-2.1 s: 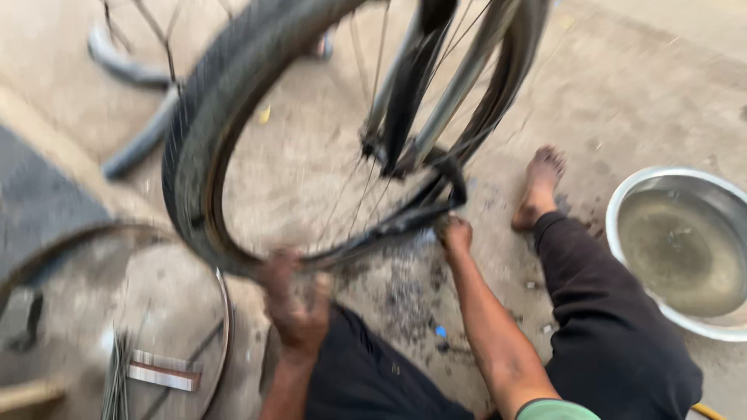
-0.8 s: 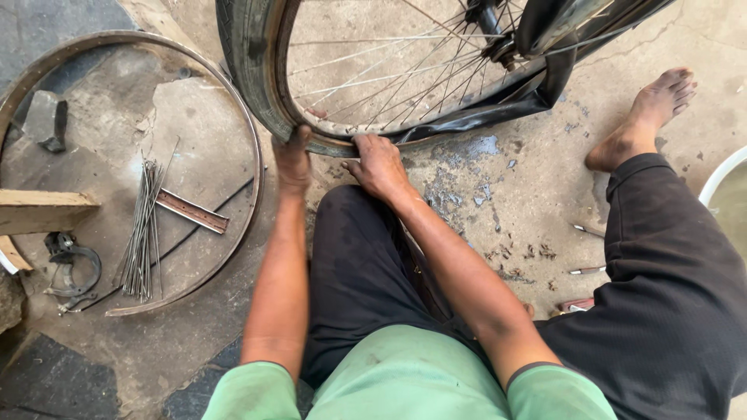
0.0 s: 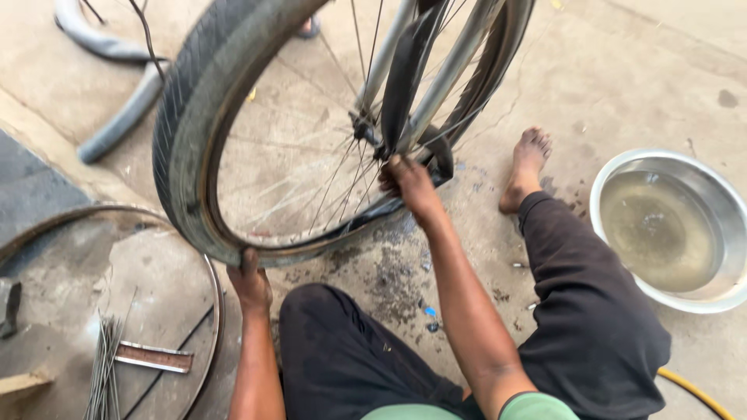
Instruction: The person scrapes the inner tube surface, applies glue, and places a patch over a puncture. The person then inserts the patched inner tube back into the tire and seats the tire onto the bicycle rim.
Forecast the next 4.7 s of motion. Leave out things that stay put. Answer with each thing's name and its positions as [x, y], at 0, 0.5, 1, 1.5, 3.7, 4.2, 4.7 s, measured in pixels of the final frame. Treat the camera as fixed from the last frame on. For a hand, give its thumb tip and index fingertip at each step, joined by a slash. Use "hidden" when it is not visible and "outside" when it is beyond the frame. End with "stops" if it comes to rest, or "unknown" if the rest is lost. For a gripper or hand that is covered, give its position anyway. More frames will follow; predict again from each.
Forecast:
bicycle front wheel with tire: [344, 117] [367, 105] [348, 124] [330, 107] [356, 135] [346, 135] [359, 128]
black inner tube: [430, 157] [417, 117] [403, 140] [420, 129] [429, 142] [432, 146] [441, 143]
left hand: [254, 248]/[257, 238] [279, 134]/[214, 123] [236, 113]/[184, 110] [228, 141]/[159, 118] unknown
right hand: [397, 154]/[387, 165] [400, 148]/[399, 154] [398, 164]/[410, 157] [417, 202]/[426, 207] [269, 250]/[267, 236] [242, 247]/[236, 217] [237, 261]/[240, 242]

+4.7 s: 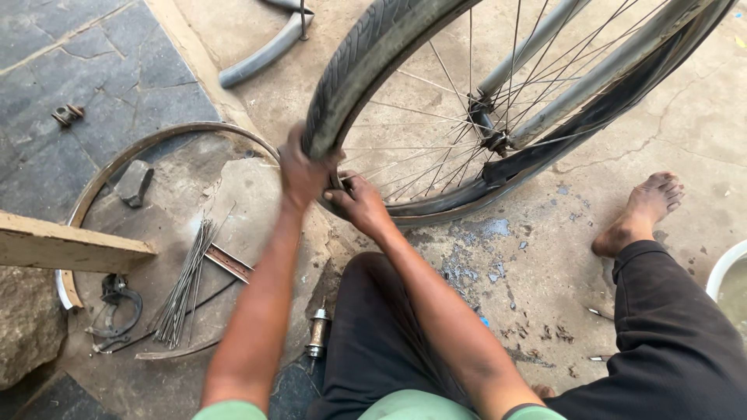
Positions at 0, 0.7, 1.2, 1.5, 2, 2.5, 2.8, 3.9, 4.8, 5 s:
bicycle front wheel with tire: [479, 105] [483, 102] [510, 85] [546, 109] [496, 103] [491, 90] [500, 85] [499, 91] [500, 95] [455, 87]
black inner tube: [554, 146] [549, 144] [555, 143] [568, 185] [507, 194] [500, 185] [505, 196] [508, 200] [503, 199] [496, 169]
left hand: [346, 151]/[321, 130] [354, 200]/[353, 195] [383, 191]/[370, 180] [481, 69]/[440, 12] [444, 68]/[412, 27] [370, 177]/[308, 159] [359, 178]/[315, 153] [398, 114]/[344, 98] [369, 143]/[329, 115] [343, 160]/[304, 150]
right hand: [327, 195]/[333, 181] [403, 231]/[408, 212] [381, 223]/[382, 210] [383, 156]/[383, 132] [406, 209]/[415, 192] [391, 231]/[401, 197] [394, 228]/[396, 203] [364, 198]/[361, 165] [360, 200]/[358, 166] [389, 192]/[393, 172]

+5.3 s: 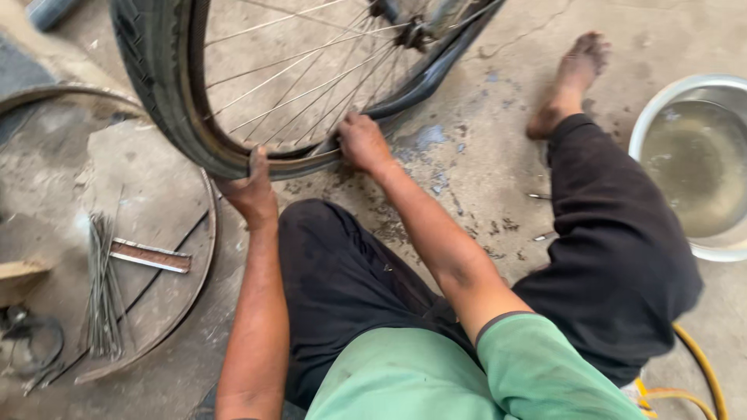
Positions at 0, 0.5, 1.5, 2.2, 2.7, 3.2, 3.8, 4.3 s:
bicycle front wheel with tire: [315, 52] [325, 80] outside outside outside outside outside outside
black inner tube: [414, 91] [402, 111] [285, 127] hidden hidden hidden hidden hidden
left hand: [259, 149]/[221, 145] [264, 164]/[252, 161] outside [284, 46]/outside [274, 90]/outside [263, 49]/outside outside outside
right hand: [343, 138]/[343, 135] [322, 182]/[318, 169] [417, 59]/[412, 83] [305, 173]/[305, 149] [292, 166]/[287, 158] [270, 138]/[243, 116] outside outside

